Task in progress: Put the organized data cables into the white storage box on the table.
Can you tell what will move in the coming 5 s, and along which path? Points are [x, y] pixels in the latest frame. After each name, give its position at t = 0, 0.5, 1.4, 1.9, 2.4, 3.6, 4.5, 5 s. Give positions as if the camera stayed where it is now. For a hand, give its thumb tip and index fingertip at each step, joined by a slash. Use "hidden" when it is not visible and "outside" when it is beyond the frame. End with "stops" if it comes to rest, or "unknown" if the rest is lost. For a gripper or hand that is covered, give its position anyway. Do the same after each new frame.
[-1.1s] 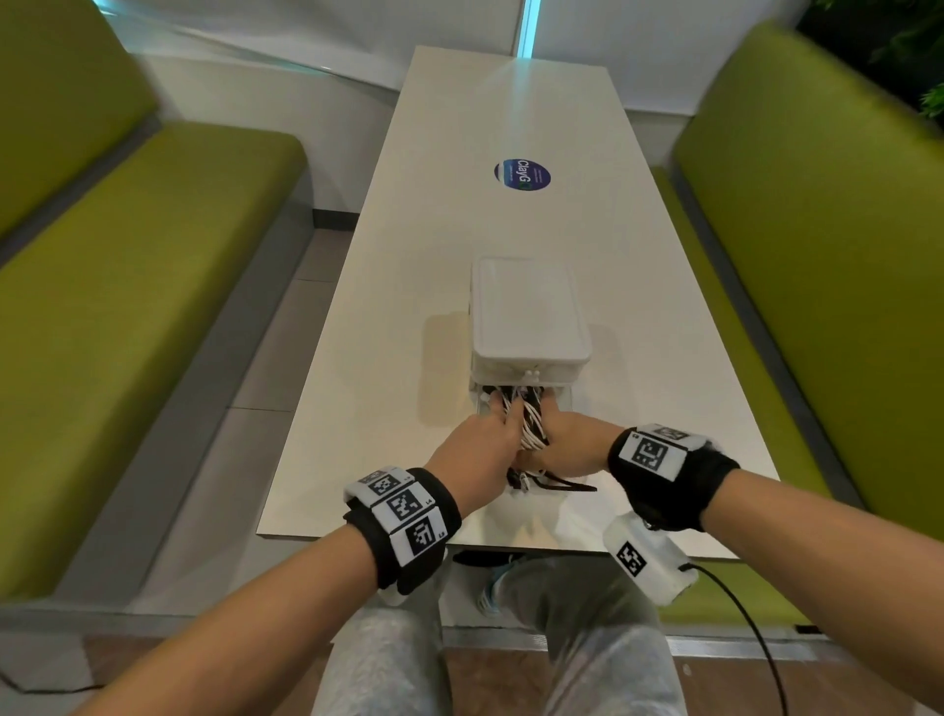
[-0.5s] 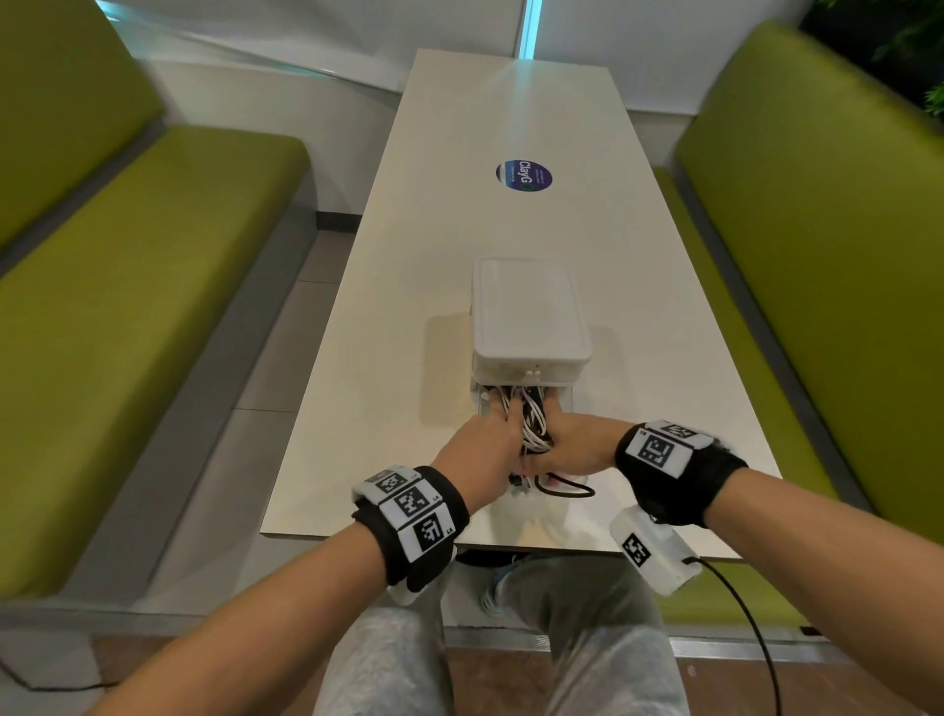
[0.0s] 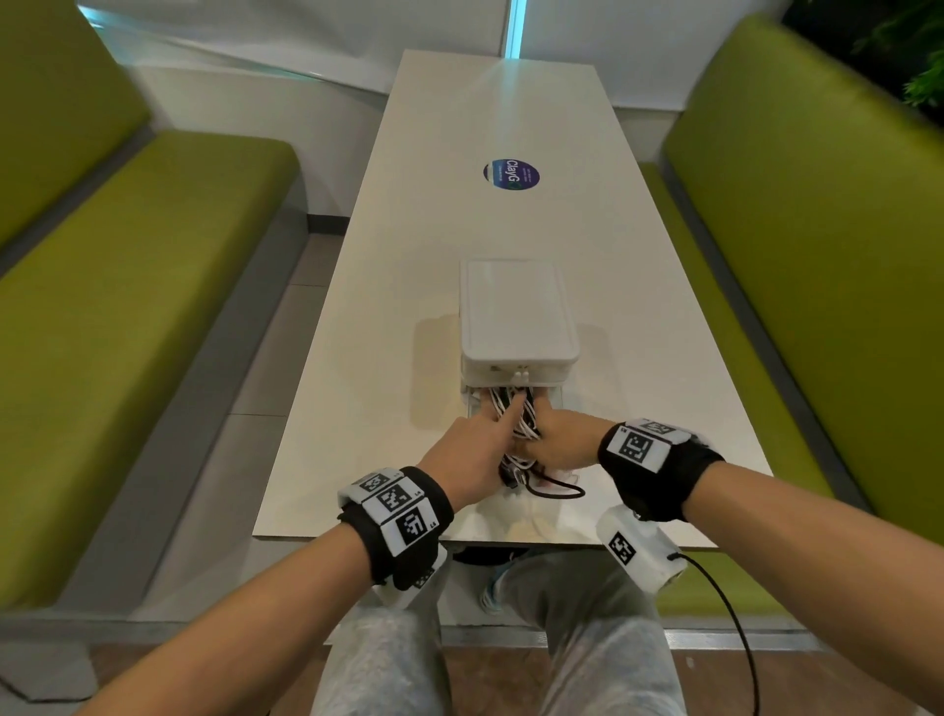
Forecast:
bundle of black and white data cables: [521, 433] [516, 434] [520, 429] [518, 422] [512, 434] [517, 415] [519, 401] [519, 398]
clear plastic storage box drawer: [518, 455] [518, 455] [518, 455] [518, 455] [518, 455] [520, 431] [520, 413] [520, 411]
left hand: [506, 470]/[524, 388] [519, 475]/[524, 402] [493, 461]/[526, 390] [529, 453]/[532, 396] [523, 406]/[511, 373] [540, 461]/[504, 337] [496, 406]/[504, 343] [497, 427]/[506, 350]
right hand: [499, 445]/[530, 390] [511, 480]/[533, 406] [509, 453]/[535, 400] [521, 467]/[530, 394] [535, 488]/[523, 428] [529, 476]/[525, 353] [553, 401]/[550, 398] [546, 435]/[548, 356]

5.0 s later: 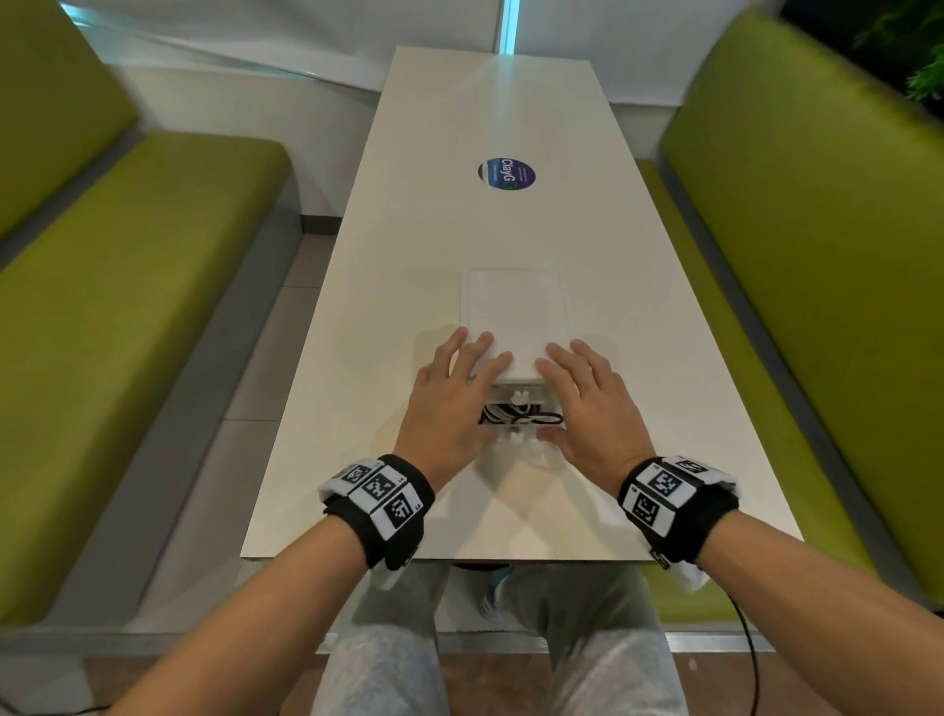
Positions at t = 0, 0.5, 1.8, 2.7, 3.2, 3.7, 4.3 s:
left hand: [495, 438]/[502, 359] [476, 405]/[496, 352] [494, 414]/[502, 355] [507, 412]/[499, 363] [491, 407]/[497, 353] [469, 406]/[499, 347] [482, 429]/[445, 347]
right hand: [545, 446]/[547, 365] [555, 419]/[551, 396] [542, 467]/[530, 416] [562, 435]/[545, 417] [532, 440]/[522, 352] [538, 413]/[541, 332] [542, 425]/[586, 351]

